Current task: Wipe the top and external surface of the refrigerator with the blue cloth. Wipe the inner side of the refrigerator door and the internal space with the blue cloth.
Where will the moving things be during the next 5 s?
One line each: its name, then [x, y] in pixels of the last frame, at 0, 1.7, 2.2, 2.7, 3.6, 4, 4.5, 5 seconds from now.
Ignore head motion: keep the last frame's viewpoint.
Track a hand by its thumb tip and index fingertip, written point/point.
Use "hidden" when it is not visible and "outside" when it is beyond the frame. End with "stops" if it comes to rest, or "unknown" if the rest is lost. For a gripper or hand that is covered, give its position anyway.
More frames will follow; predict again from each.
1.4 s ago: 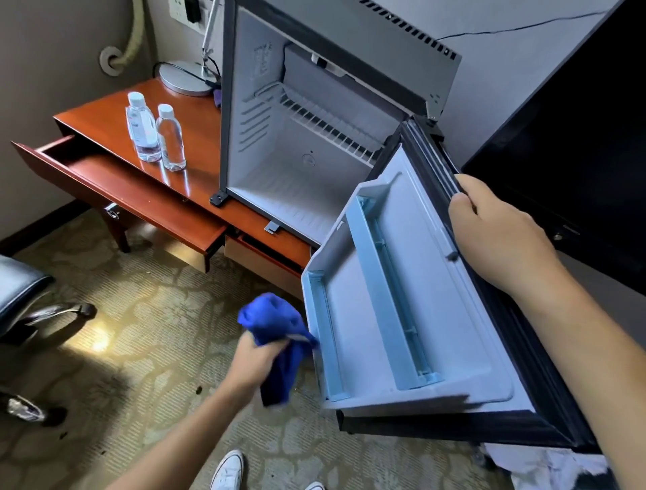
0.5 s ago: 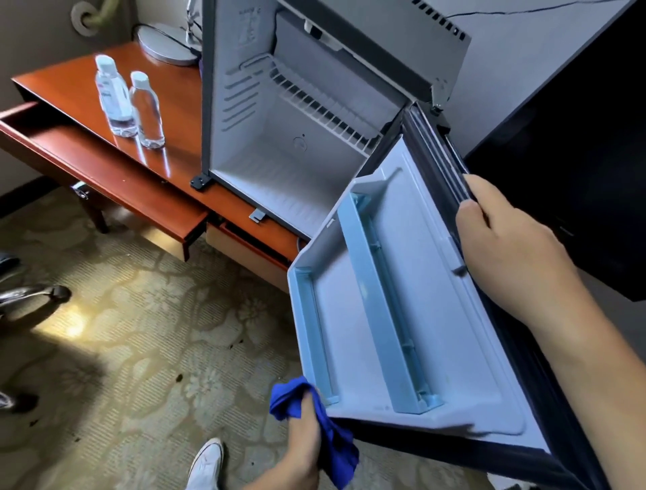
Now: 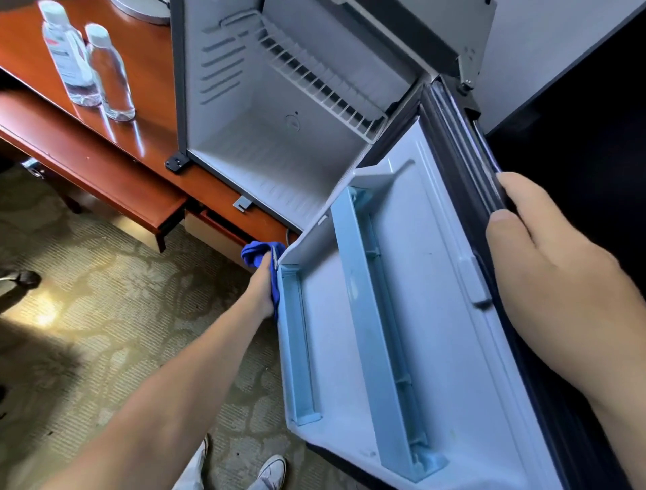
blue cloth: [264, 258] hidden hidden hidden hidden outside [393, 282] [140, 219]
mini refrigerator door: [409, 323] hidden hidden hidden hidden [345, 347] [429, 313] [334, 203]

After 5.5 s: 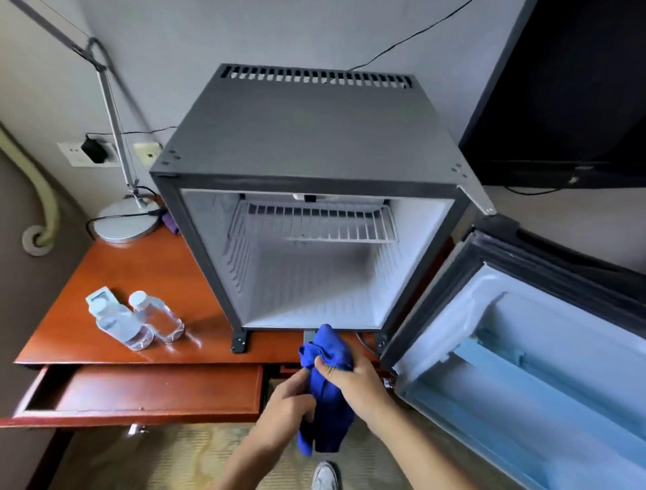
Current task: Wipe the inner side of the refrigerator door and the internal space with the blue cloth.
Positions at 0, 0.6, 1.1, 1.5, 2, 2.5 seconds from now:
blue cloth: [326, 389] [340, 278] [280, 285] [330, 290] [292, 296] [284, 280]
left hand: [309, 419]/[332, 387] [285, 353]/[279, 317] [269, 348]/[273, 344] [258, 187]/[248, 143] [282, 180]/[290, 123] [284, 183]/[292, 124]
right hand: [314, 364]/[322, 348] [319, 292]/[338, 272] [274, 310]/[278, 293] [303, 304]/[326, 275] [263, 321]/[272, 301] [256, 284]/[266, 269]

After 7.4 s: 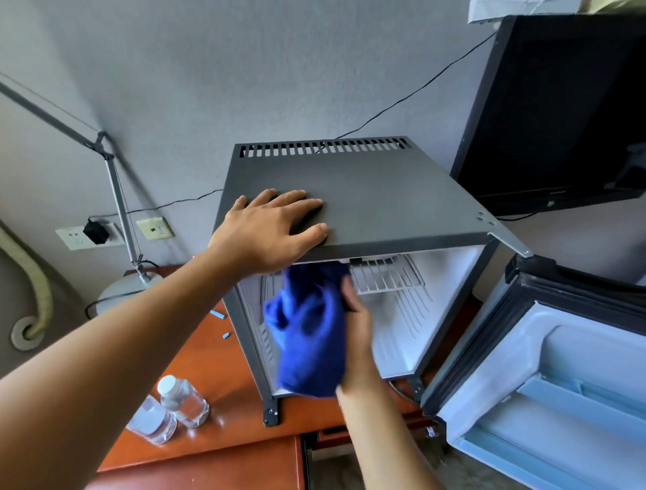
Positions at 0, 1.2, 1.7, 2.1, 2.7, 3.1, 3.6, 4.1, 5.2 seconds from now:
blue cloth: [308, 328] [424, 302] [416, 301] [421, 309] [406, 325] [407, 335] [397, 358] [325, 356] [225, 229]
left hand: [326, 223]/[320, 196] [400, 271]/[422, 275] [446, 244]/[440, 234] [439, 342]/[433, 336] [394, 291]/[411, 315] [398, 288]/[409, 303] [403, 378]/[393, 380] [357, 347]/[357, 334] [285, 217]/[272, 191]
right hand: [347, 272]/[310, 272] [418, 194]/[411, 183] [383, 196]/[381, 175] [384, 194]/[383, 175] [378, 194]/[377, 172] [379, 195]/[378, 170] [379, 194]/[378, 170] [383, 192]/[383, 171] [394, 202]/[396, 180]

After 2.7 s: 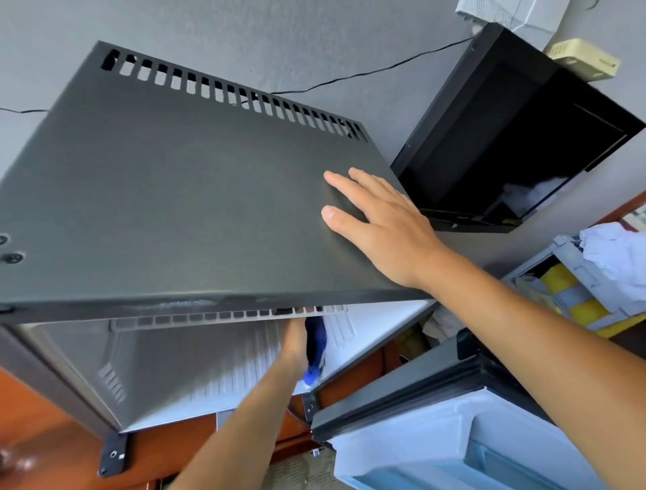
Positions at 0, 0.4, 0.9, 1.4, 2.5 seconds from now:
blue cloth: [315, 349] [313, 361] [294, 375] [208, 372] outside
left hand: [308, 307]/[323, 338] [313, 303]/[323, 323] [298, 401]/[285, 399] [250, 363]/[253, 344] [162, 232]/[139, 171]
right hand: [328, 206]/[328, 168] [329, 208]/[330, 167] [330, 208]/[330, 167] [335, 204]/[335, 170] [345, 221]/[349, 186]

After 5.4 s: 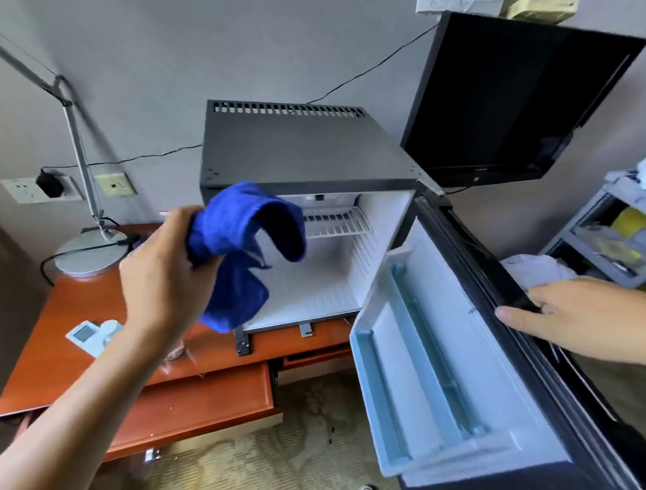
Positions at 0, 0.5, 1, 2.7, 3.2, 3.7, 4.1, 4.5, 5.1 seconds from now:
blue cloth: hidden [52, 381] [54, 355] [192, 117] [173, 156] [207, 119] [181, 193] [224, 329] [209, 271]
mini refrigerator door: hidden [315, 322] [312, 260] [232, 224] stops

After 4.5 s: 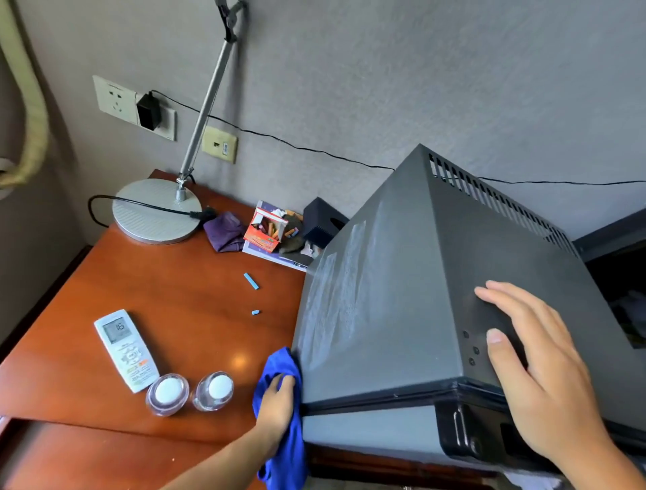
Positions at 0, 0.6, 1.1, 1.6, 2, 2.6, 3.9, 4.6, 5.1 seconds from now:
blue cloth: [285, 416] [325, 378] [329, 400] [284, 429] [374, 377] [327, 375] [285, 388] [309, 349] [366, 313]
left hand: [291, 388]/[302, 394] [340, 379]/[334, 363] [341, 331]/[337, 343] [290, 380]/[286, 399] [390, 312]/[377, 318] [337, 314]/[332, 325] [296, 349]/[290, 357] [319, 308]/[318, 313] [382, 249]/[373, 263]
right hand: [500, 334]/[478, 293] [501, 336]/[482, 292] [500, 335]/[482, 292] [502, 336]/[481, 294] [498, 336]/[480, 294] [498, 335]/[478, 294] [424, 254]/[444, 201] [432, 259]/[445, 201] [429, 259]/[444, 201]

